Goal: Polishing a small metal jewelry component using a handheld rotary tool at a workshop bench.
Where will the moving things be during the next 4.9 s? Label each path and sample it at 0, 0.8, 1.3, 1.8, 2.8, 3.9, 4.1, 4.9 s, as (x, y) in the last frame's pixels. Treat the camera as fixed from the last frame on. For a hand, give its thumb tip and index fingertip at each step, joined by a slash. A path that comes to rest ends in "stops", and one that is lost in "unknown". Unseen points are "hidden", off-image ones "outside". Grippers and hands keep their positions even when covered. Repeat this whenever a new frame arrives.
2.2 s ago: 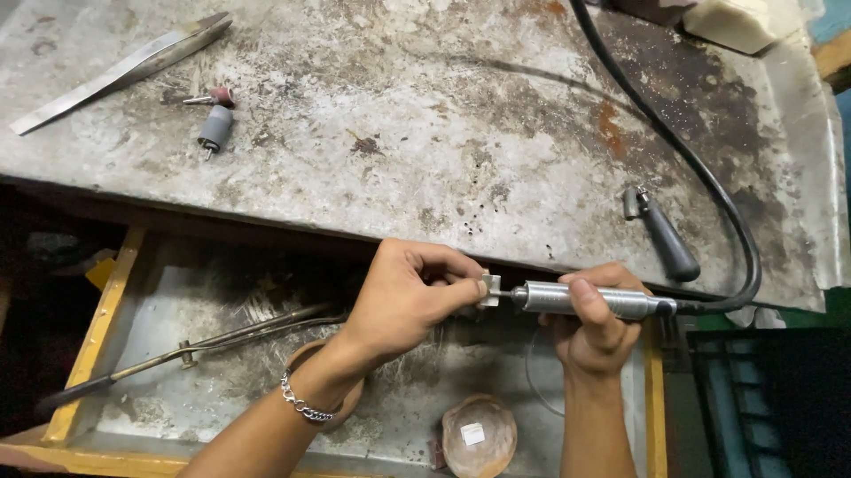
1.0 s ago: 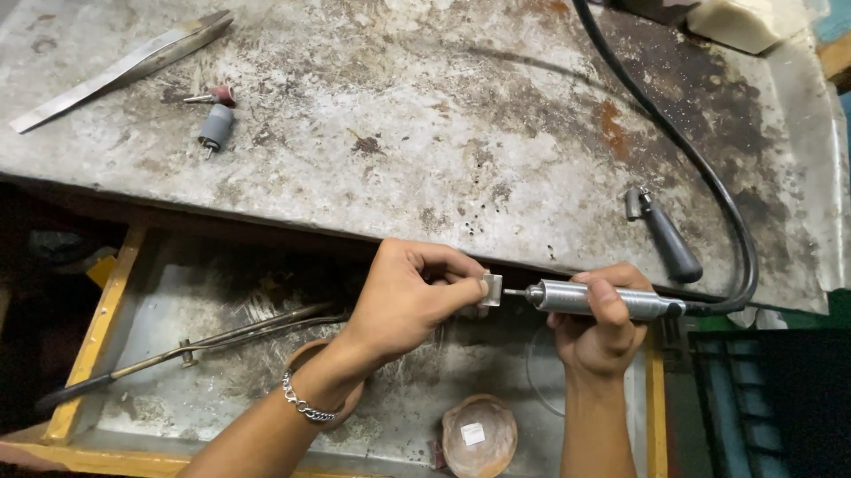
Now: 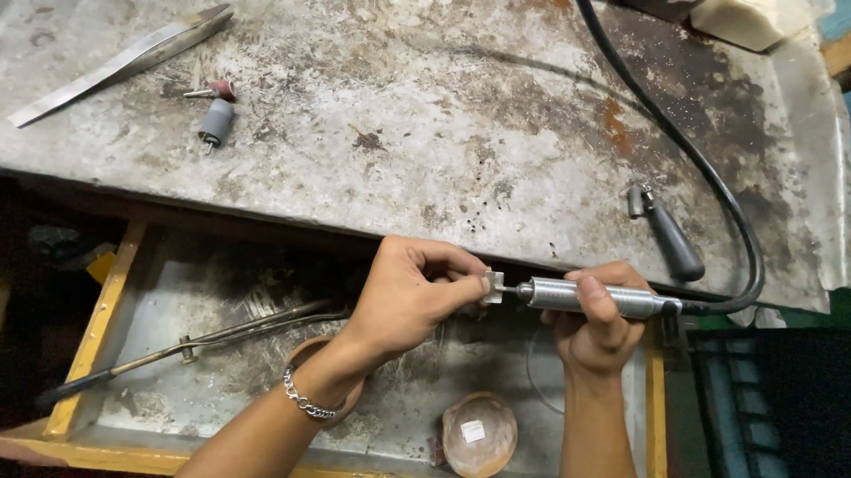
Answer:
right hand: (582, 286)/(572, 284) (579, 289)/(571, 284) (573, 289)/(566, 285) (579, 289)/(570, 283) (576, 288)/(571, 286) (587, 289)/(578, 289) (599, 290)/(582, 287) (599, 285)/(581, 282)

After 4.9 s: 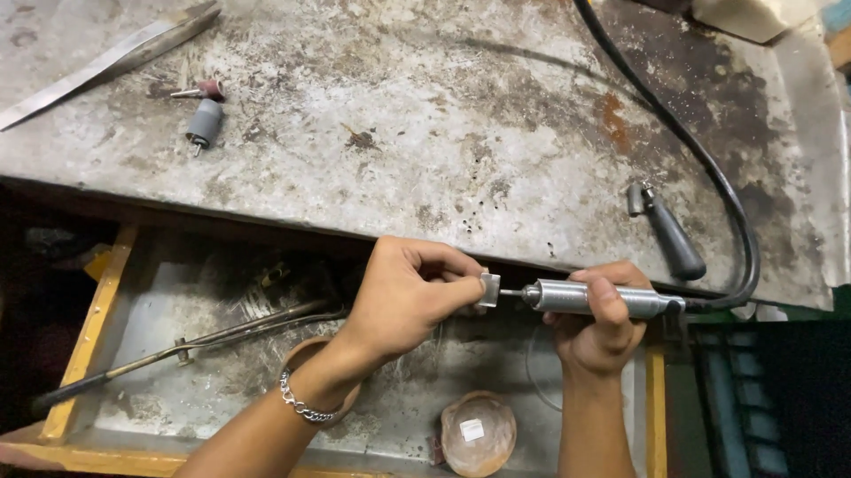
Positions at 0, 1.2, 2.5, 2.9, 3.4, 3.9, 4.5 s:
right hand: (598, 284)/(580, 280) (579, 284)/(567, 278) (576, 283)/(568, 280) (575, 282)/(566, 276) (582, 278)/(571, 276) (582, 291)/(574, 290) (573, 286)/(565, 287)

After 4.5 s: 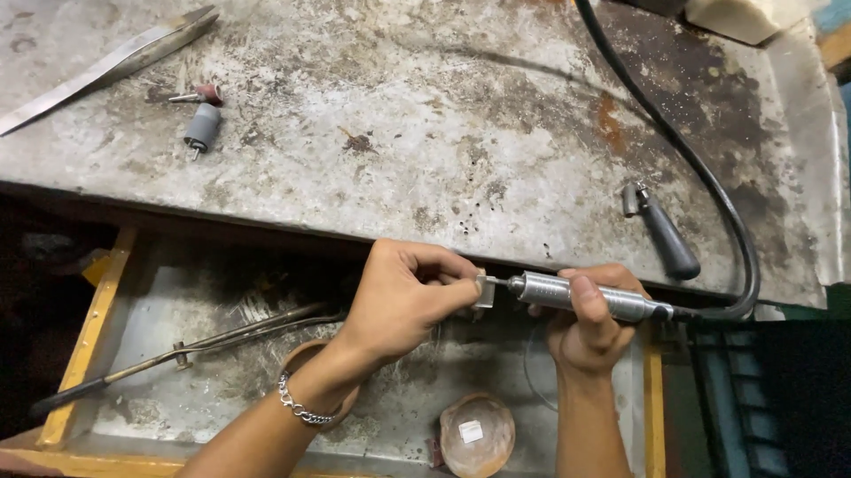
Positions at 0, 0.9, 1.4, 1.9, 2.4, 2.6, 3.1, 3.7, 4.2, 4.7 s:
right hand: (568, 287)/(561, 287) (587, 286)/(571, 284) (575, 290)/(567, 283) stops

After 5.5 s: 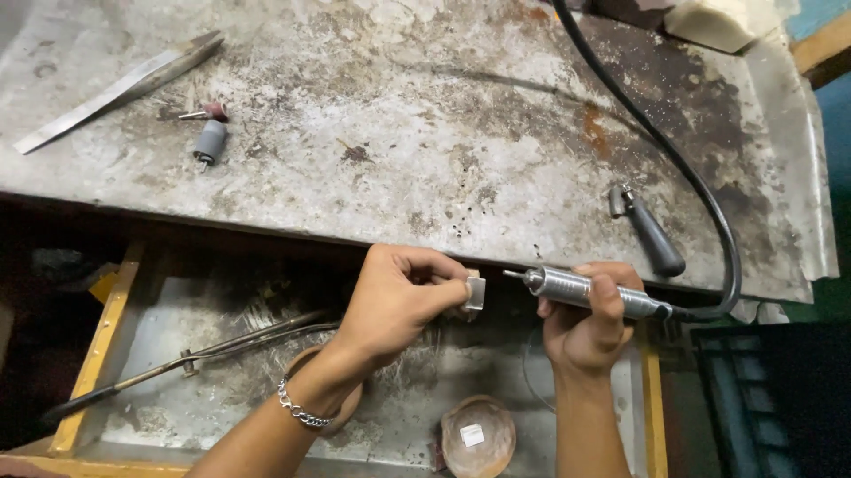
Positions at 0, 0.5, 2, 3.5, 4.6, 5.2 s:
silver rotary tool handpiece: (590, 292) (584, 287) (557, 347) (571, 326) (576, 304) (582, 299)
small square metal jewelry piece: (475, 293) (451, 327) (396, 342) (419, 297) (462, 288) (464, 287)
left hand: (469, 291)/(476, 282) (445, 328)/(451, 319) (395, 351)/(401, 333) (397, 314)/(413, 308) (460, 285)/(460, 281) (459, 285)/(468, 271)
right hand: (608, 275)/(580, 270) (591, 305)/(594, 279) (552, 344)/(545, 306) (545, 321)/(531, 304) (552, 292)/(544, 285) (559, 286)/(553, 283)

